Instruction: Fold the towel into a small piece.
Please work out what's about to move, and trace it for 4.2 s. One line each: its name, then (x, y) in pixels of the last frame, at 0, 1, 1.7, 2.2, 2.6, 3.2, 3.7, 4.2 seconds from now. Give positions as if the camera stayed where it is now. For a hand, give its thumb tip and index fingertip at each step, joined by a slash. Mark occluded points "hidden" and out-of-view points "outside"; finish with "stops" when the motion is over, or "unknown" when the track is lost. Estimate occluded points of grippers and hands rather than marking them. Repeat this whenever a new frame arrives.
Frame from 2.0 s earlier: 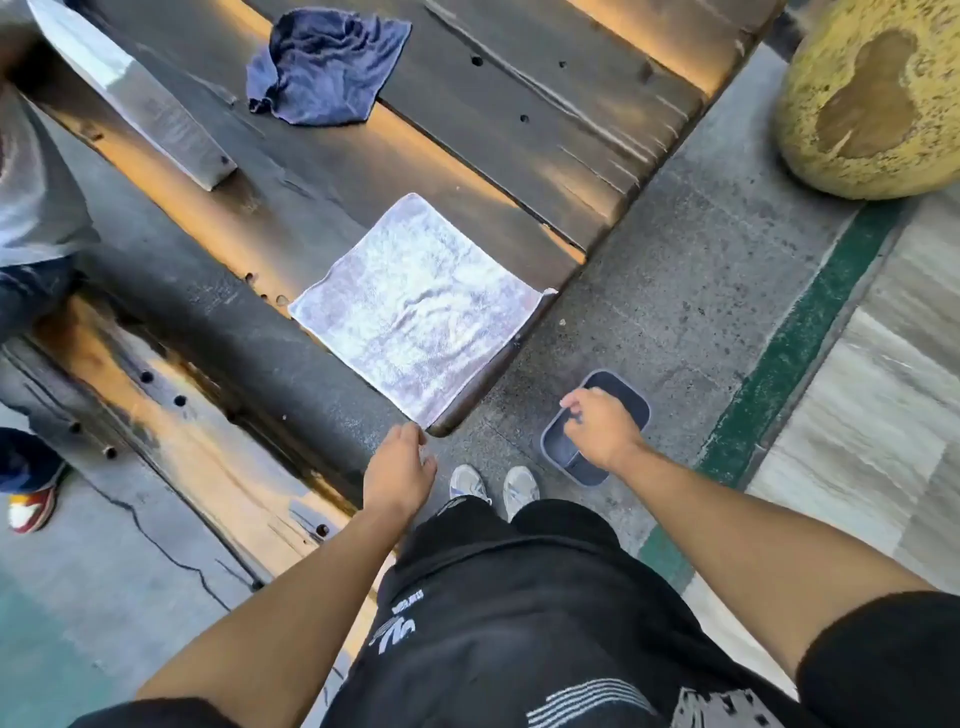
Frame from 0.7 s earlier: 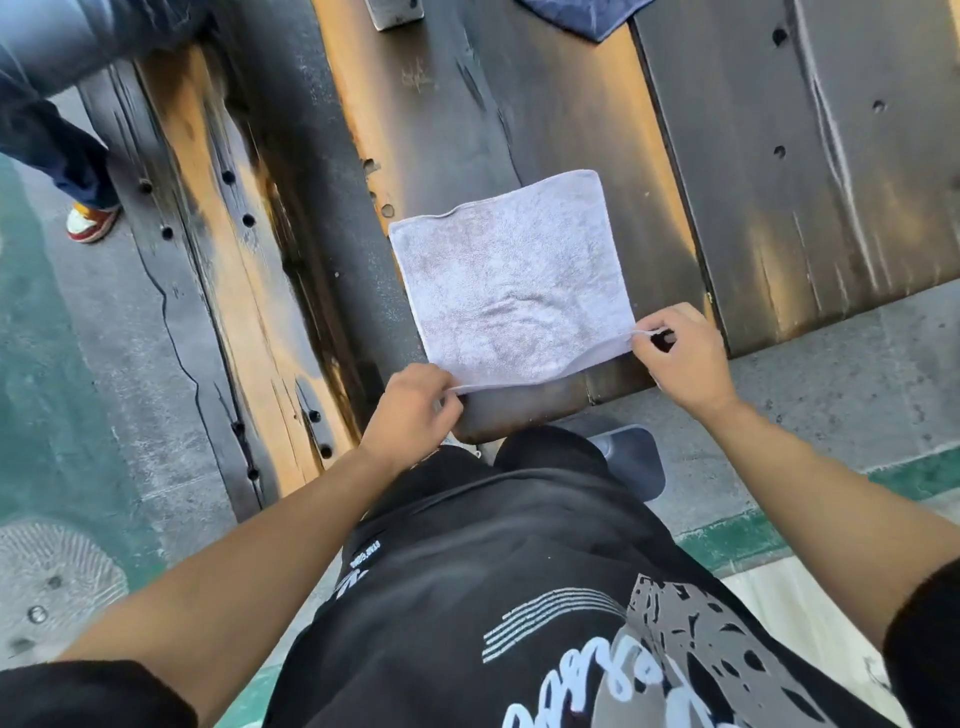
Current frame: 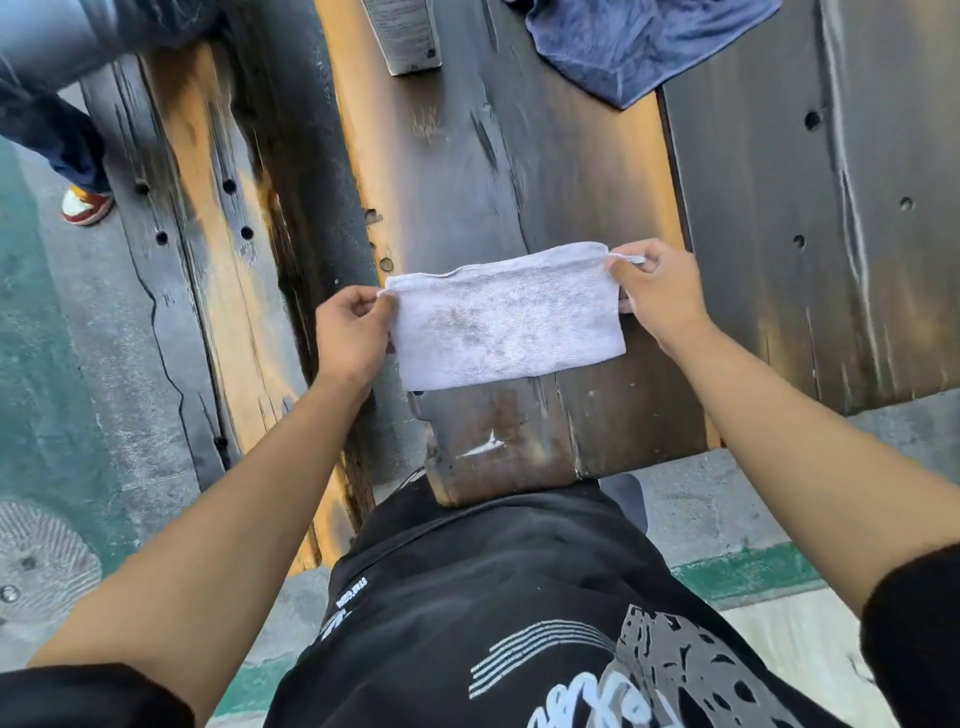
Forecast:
white towel: (507, 317) (503, 308) (500, 309) (515, 302) (527, 300) (566, 305) (571, 310) (562, 327)
left hand: (390, 292)/(394, 302) (408, 350)/(394, 356) (423, 366)/(414, 369) (404, 339)/(410, 324) (406, 302)/(410, 279) (584, 256)/(573, 251) (580, 254)/(563, 239) (519, 301)/(504, 288)
right hand: (614, 266)/(612, 264) (614, 317)/(623, 317) (576, 347)/(583, 329) (444, 350)/(455, 354) (468, 349)/(467, 352) (614, 340)/(606, 344) (635, 346)/(622, 359) (581, 351)/(570, 375)

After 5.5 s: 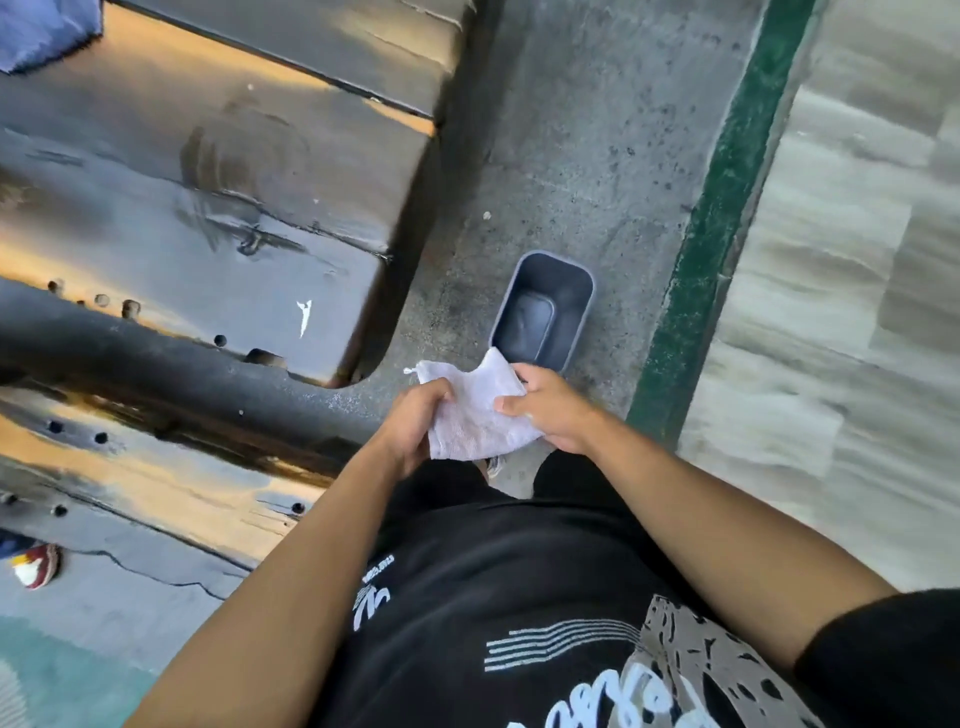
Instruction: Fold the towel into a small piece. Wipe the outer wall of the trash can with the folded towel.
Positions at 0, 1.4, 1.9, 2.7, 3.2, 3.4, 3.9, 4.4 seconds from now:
white towel: (475, 408) (628, 402) (615, 360) (615, 345) (593, 352) (575, 352) (550, 356) (546, 356)
gray plastic trash can: (542, 312) (542, 312) (542, 312) (538, 316) (542, 342) (532, 348) (539, 350) (550, 346)
left hand: (460, 403)/(472, 402) (566, 388)/(572, 395) (581, 362)/(575, 351) (578, 352)/(583, 352) (569, 337)/(575, 344) (551, 338)/(553, 344) (534, 347)/(546, 351) (543, 350)/(546, 357)
right hand: (504, 412)/(498, 382) (636, 392)/(630, 391) (623, 351)/(615, 354) (625, 337)/(625, 326) (600, 339)/(594, 343) (581, 341)/(581, 345) (550, 350)/(552, 349) (547, 352)/(551, 347)

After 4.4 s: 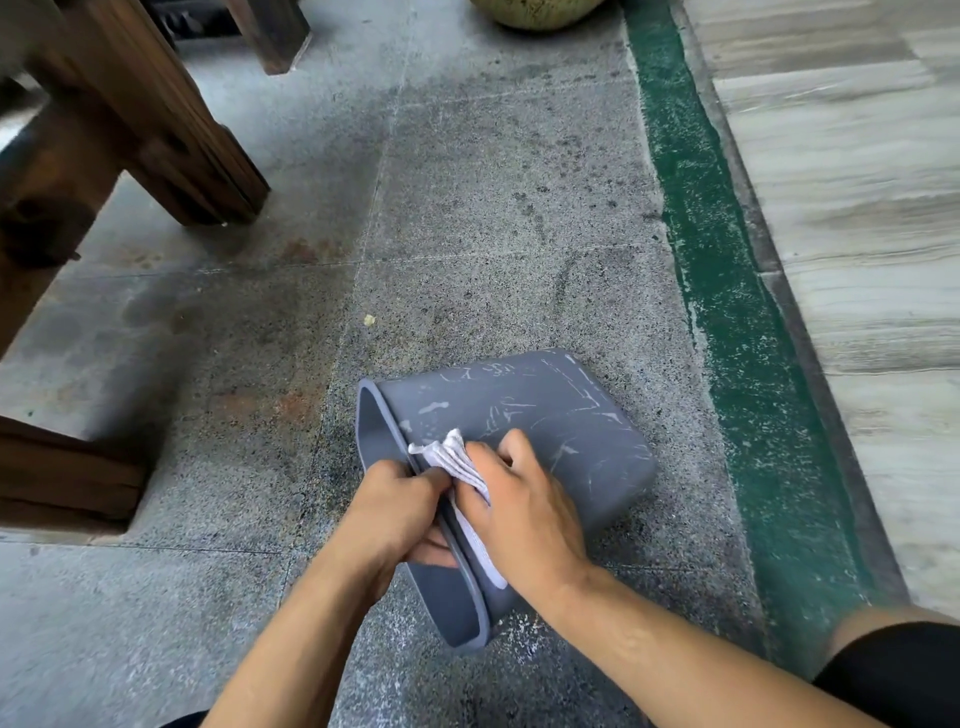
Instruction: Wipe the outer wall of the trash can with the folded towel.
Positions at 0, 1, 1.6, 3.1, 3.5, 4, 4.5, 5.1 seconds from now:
white towel: (463, 492) (563, 432) (619, 418) (593, 416) (572, 437) (555, 435) (538, 433) (472, 466)
gray plastic trash can: (495, 473) (483, 484) (498, 482) (523, 522) (518, 521) (513, 522) (513, 527) (508, 549)
left hand: (448, 480)/(461, 495) (435, 504)/(438, 495) (453, 505)/(457, 487) (451, 483)/(462, 475) (454, 488)/(464, 474) (459, 420)/(462, 442) (433, 405)/(461, 436) (394, 395)/(455, 445)
right hand: (460, 480)/(471, 467) (561, 423)/(574, 421) (618, 406)/(628, 401) (588, 401)/(569, 377) (584, 427)/(547, 415) (519, 398)/(530, 401) (508, 402)/(516, 418) (442, 445)/(446, 405)

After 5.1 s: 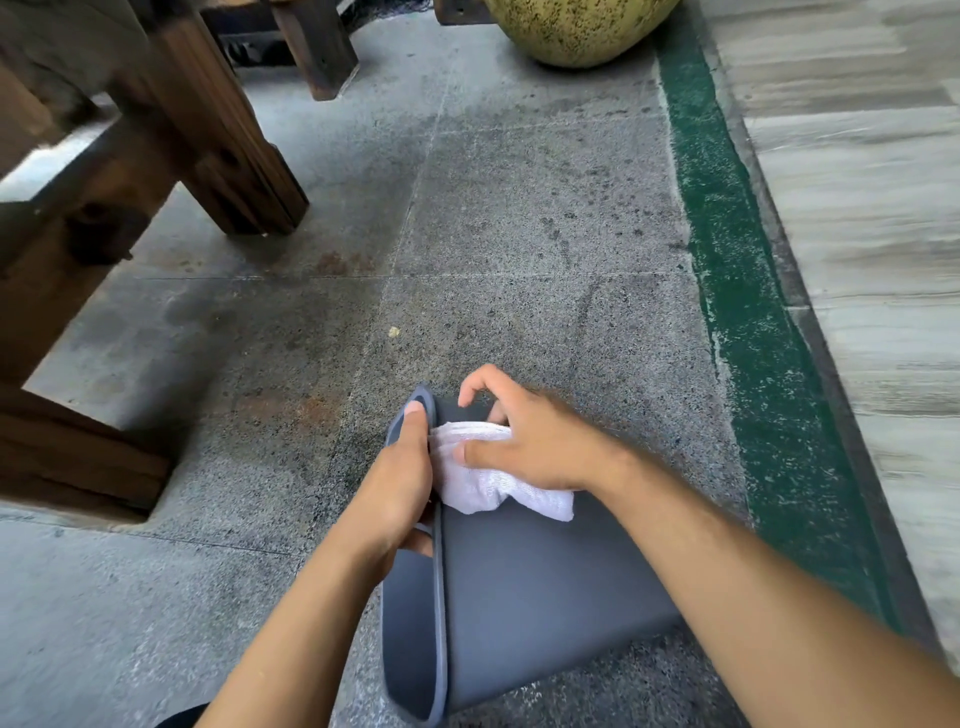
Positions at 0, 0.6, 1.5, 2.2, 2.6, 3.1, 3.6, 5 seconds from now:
white towel: (487, 473) (445, 440) (529, 477) (676, 557) (559, 430) (484, 428) (500, 435) (712, 495)
gray plastic trash can: (518, 563) (481, 555) (487, 553) (500, 553) (506, 562) (496, 569) (503, 572) (494, 481)
left hand: (417, 398)/(472, 452) (414, 486)/(448, 449) (416, 482)/(455, 450) (411, 494)/(454, 450) (426, 513)/(464, 460) (409, 516)/(453, 469) (414, 520)/(464, 476) (388, 562)/(422, 484)
right hand: (460, 450)/(466, 411) (426, 457)/(438, 423) (509, 477)/(523, 453) (641, 551)/(657, 544) (524, 405)/(543, 400) (441, 416)/(459, 398) (460, 429)/(482, 401) (691, 463)/(709, 446)

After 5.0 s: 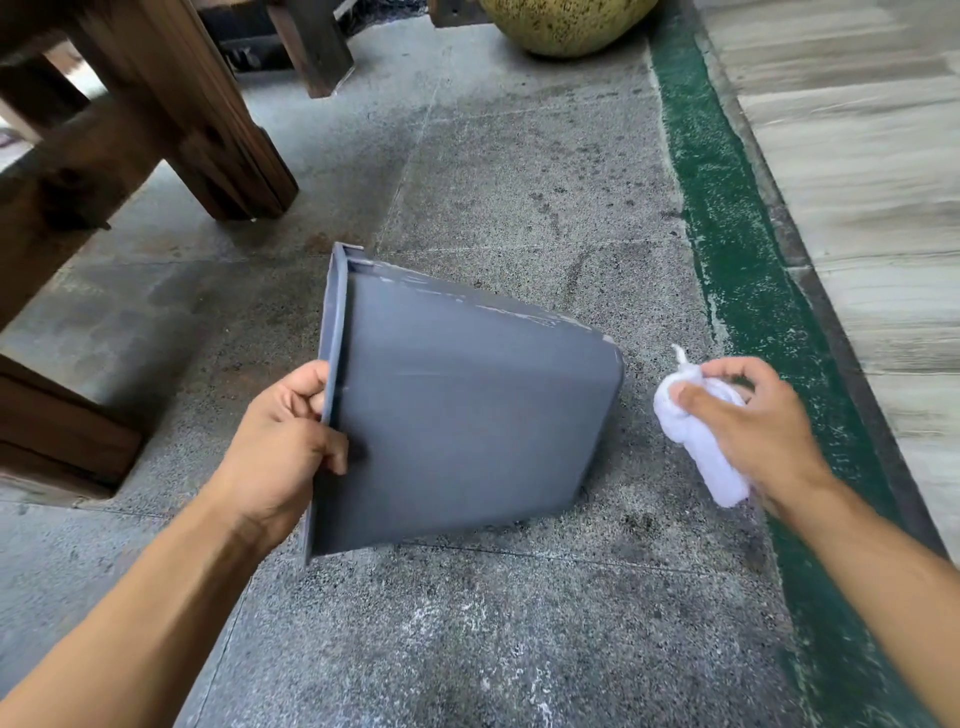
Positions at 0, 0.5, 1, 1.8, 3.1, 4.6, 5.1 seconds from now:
white towel: (702, 426) (594, 359) (423, 348) (396, 340) (587, 371) (468, 316) (391, 309)
gray plastic trash can: (454, 405) (434, 465) (493, 418) (487, 413) (466, 430) (483, 444) (499, 427)
left hand: (330, 488)/(373, 407) (302, 325)/(393, 359) (357, 294)/(453, 316) (324, 296)/(407, 329) (358, 371)/(361, 350) (368, 320)/(391, 361) (329, 284)/(424, 328)
right hand: (677, 393)/(697, 374) (586, 312)/(592, 283) (415, 306)/(424, 244) (406, 328)/(414, 323) (586, 336)/(585, 341) (466, 275)/(458, 231) (369, 282)/(381, 307)

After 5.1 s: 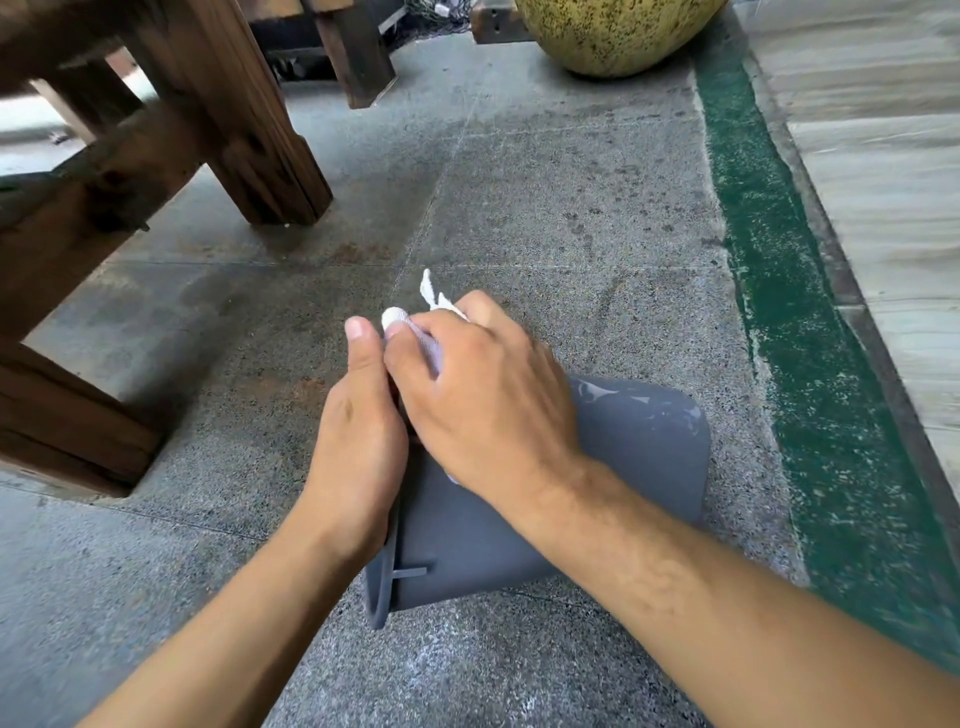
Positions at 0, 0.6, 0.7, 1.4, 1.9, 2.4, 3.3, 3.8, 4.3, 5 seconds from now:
white towel: (423, 342) (444, 339) (471, 338) (603, 370) (671, 388) (702, 463) (438, 384) (439, 386) (471, 397) (549, 413)
gray plastic trash can: (533, 480) (534, 456) (532, 452) (511, 459) (515, 462) (512, 477) (545, 509) (548, 509) (546, 510) (532, 506)
left hand: (360, 315)/(456, 364) (368, 330)/(467, 379) (367, 331)/(470, 372) (392, 376)/(400, 394) (377, 384)/(374, 413) (378, 386)/(415, 425) (397, 378)/(459, 433) (424, 391)/(472, 424) (432, 402)/(460, 420) (427, 429)/(436, 429)
right hand: (403, 315)/(413, 338) (440, 341)/(458, 365) (463, 332)/(475, 352) (601, 362)/(593, 361) (676, 374)/(665, 387) (707, 423)/(696, 450) (434, 391)/(427, 367) (432, 402)/(437, 392) (470, 413)/(463, 395) (544, 414)/(537, 404)

